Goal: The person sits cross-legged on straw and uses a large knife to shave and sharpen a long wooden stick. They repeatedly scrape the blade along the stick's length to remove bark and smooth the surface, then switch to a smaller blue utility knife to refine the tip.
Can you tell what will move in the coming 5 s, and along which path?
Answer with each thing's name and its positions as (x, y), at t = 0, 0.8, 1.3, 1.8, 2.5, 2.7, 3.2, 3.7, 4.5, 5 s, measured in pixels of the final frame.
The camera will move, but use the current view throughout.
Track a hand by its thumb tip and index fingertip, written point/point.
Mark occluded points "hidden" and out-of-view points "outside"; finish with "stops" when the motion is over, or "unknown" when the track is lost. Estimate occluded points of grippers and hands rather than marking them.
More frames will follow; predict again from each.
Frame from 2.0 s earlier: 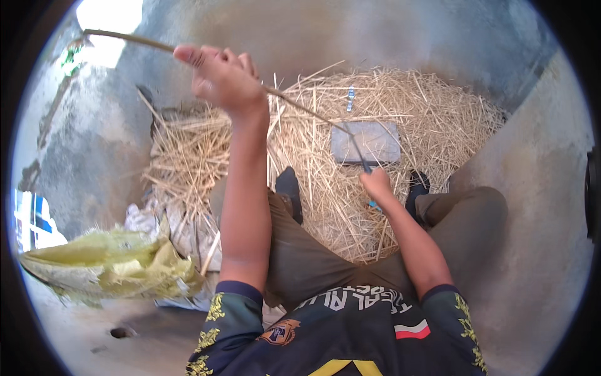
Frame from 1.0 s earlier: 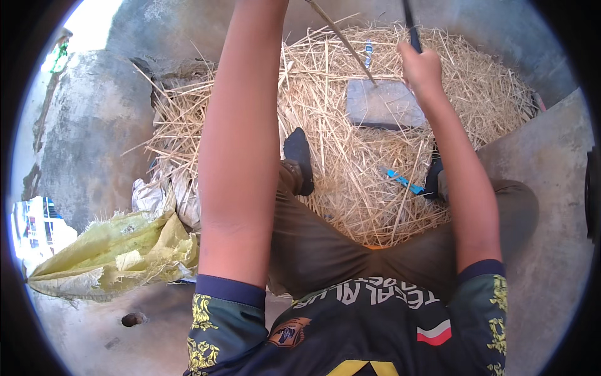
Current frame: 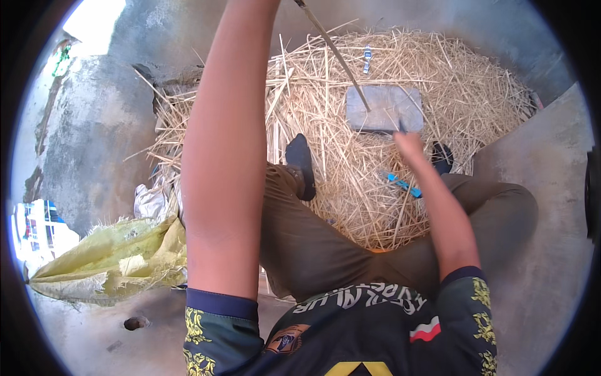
long thin wooden stick: (310, 16) (295, 4) (263, 53) (190, 89) (231, 67) (241, 66) (267, 52) (275, 51) (269, 56) (267, 56)
large black-handled knife: (399, 122) (391, 139) (408, 109) (364, 158) stops
blue utility knife: (403, 184) (403, 184) (403, 184) (387, 184) (443, 128) (438, 154) (438, 165) (416, 154) (410, 161) (417, 156)
right hand: (395, 132)/(399, 139) (383, 150)/(386, 158) (404, 135)/(410, 135) (396, 188)/(400, 182) (430, 138)/(430, 111) (429, 159)/(430, 133) (424, 149)/(428, 146) (409, 142)/(402, 122) (409, 145)/(394, 133) (412, 137)/(406, 119)

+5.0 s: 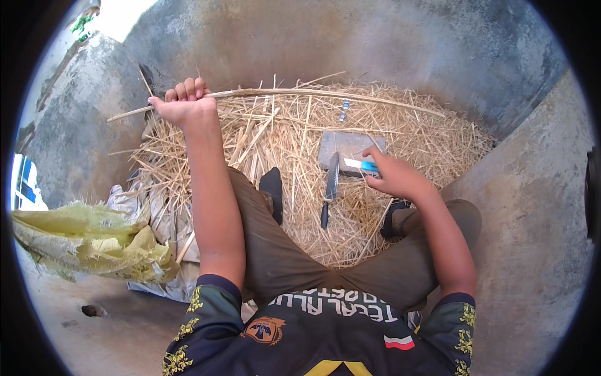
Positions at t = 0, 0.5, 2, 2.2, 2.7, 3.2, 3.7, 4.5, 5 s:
long thin wooden stick: (272, 91) (310, 88) (337, 130) (333, 133) (332, 135) (325, 137) (316, 130) (375, 158) (341, 154)
blue utility knife: (369, 166) (394, 125) (365, 113) (359, 120) (351, 122) (338, 129) (324, 141) (433, 82) (370, 132)
left hand: (149, 105)/(175, 104) (187, 108)/(214, 103) (334, 151)/(340, 161) (329, 153)/(332, 165) (328, 157)/(326, 163) (324, 154)/(324, 160) (317, 151)/(315, 150) (347, 201)/(339, 205) (336, 181)/(329, 194)
right hand: (373, 173)/(370, 158) (381, 106)/(374, 111) (355, 119)/(365, 125) (348, 125)/(359, 130) (347, 124)/(353, 124) (332, 137)/(338, 142) (327, 143)/(331, 142) (426, 93)/(428, 97) (366, 134)/(373, 141)

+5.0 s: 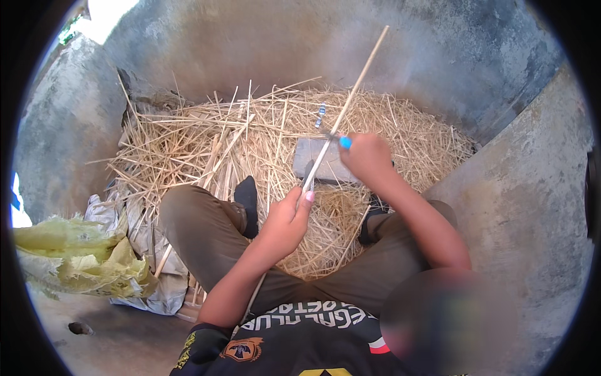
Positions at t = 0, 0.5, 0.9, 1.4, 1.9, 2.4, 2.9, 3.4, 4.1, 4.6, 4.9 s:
long thin wooden stick: (316, 166) (360, 189) (312, 175) (299, 156) (345, 187) (337, 177) (299, 164) (295, 151) (337, 174) (349, 183) (364, 188)
blue utility knife: (346, 143) (422, 99) (340, 140) (310, 161) (408, 96) (389, 119) (305, 183) (305, 165) (384, 115) (391, 107) (427, 104)
left hand: (310, 195)/(303, 207) (336, 228)/(328, 238) (327, 214)/(307, 217) (312, 204)/(300, 208) (338, 243)/(319, 249) (338, 232)/(313, 233) (314, 213)/(294, 213) (314, 210)/(294, 209) (329, 214)/(324, 231) (332, 229)/(325, 246) (338, 237)/(327, 253)
right hand: (343, 143)/(350, 150) (412, 108)/(415, 114) (347, 142)/(349, 144) (322, 143)/(326, 147) (413, 106)/(416, 110) (385, 112)/(388, 122) (305, 161)/(317, 172) (313, 132)/(323, 143) (387, 115)/(390, 128) (396, 114)/(397, 117) (431, 114)/(431, 117)

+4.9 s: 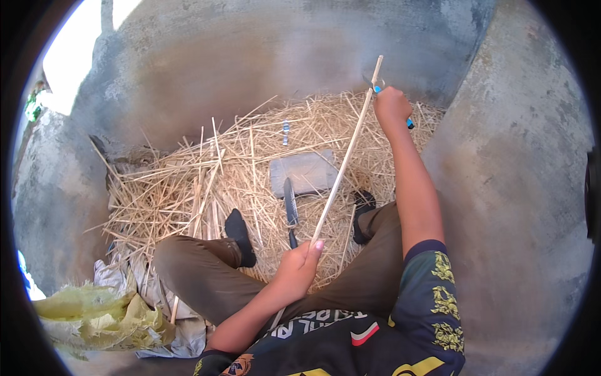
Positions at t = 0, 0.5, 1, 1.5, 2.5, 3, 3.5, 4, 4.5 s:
long thin wooden stick: (333, 193) (350, 198) (318, 197) (325, 188) (333, 176) (320, 170) (363, 188) (321, 180) (357, 187)
blue utility knife: (378, 90) (404, 105) (390, 92) (352, 121) (363, 100) (344, 101) (415, 90) (347, 121) (407, 80)
left hand: (321, 246)/(316, 264) (321, 261)/(311, 279) (283, 277)/(278, 289) (309, 266)/(302, 279) (305, 257)/(308, 271) (305, 261)/(305, 280) (315, 275)/(317, 295) (299, 266)/(301, 287) (311, 287)/(308, 306)
right hand: (385, 99)/(386, 102) (410, 111)/(411, 114) (384, 97)/(387, 103) (359, 122)/(360, 125) (360, 102)/(367, 108) (351, 100)/(355, 104) (407, 87)/(408, 97) (345, 113)/(350, 122) (404, 89)/(405, 94)

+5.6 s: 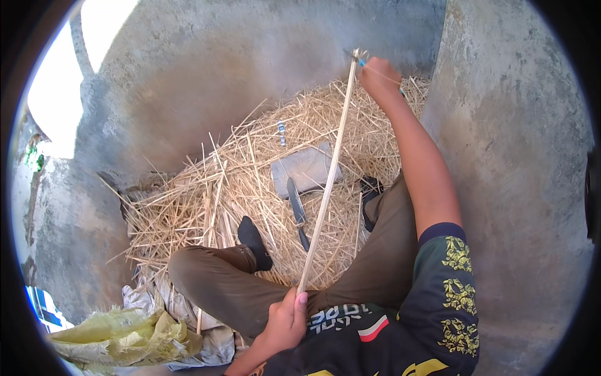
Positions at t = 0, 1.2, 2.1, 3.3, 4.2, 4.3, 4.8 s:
long thin wooden stick: (328, 191) (337, 174) (332, 186) (297, 211) (260, 188) (260, 183) (284, 170)
blue utility knife: (362, 63) (367, 56) (362, 70) (325, 126) (284, 153) (286, 138) (306, 144)
left hand: (303, 294)/(302, 306) (307, 279)/(308, 299) (310, 286)/(306, 292) (290, 293)/(281, 302) (267, 274)/(273, 286) (273, 276)/(277, 287) (285, 275)/(288, 285)
right hand: (362, 72)/(369, 78) (364, 65)/(369, 72) (364, 83)/(367, 83) (340, 130)/(340, 130) (285, 148)/(286, 147) (295, 126)/(300, 127) (306, 136)/(314, 138)

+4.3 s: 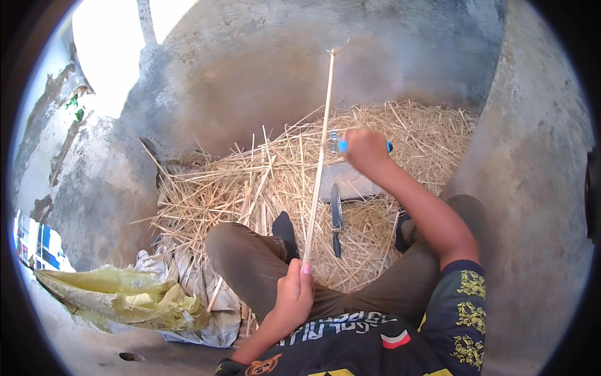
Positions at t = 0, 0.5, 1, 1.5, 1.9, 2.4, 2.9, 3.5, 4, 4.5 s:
long thin wooden stick: (317, 180) (341, 173) (354, 180) (337, 188) (332, 217) (325, 246) (337, 231) (290, 214) (313, 200) (312, 202)
blue utility knife: (344, 146) (363, 154) (375, 127) (379, 125) (336, 199) (326, 224) (333, 208) (361, 167) (324, 221) (328, 177)
left hand: (310, 268)/(310, 280) (322, 269)/(321, 279) (329, 275)/(323, 282) (313, 273)/(312, 266) (333, 238)/(321, 223) (313, 229)/(328, 233) (310, 238)/(325, 246) (289, 253)/(290, 252) (309, 251)/(308, 245) (311, 250)/(308, 241)
right hand: (354, 136)/(358, 138) (365, 147)/(371, 150) (389, 122)/(391, 125) (379, 129)/(385, 127) (346, 182)/(352, 184) (334, 198)/(342, 205) (348, 188)/(351, 194) (360, 162)/(367, 166) (320, 208)/(336, 216) (331, 161)/(344, 177)

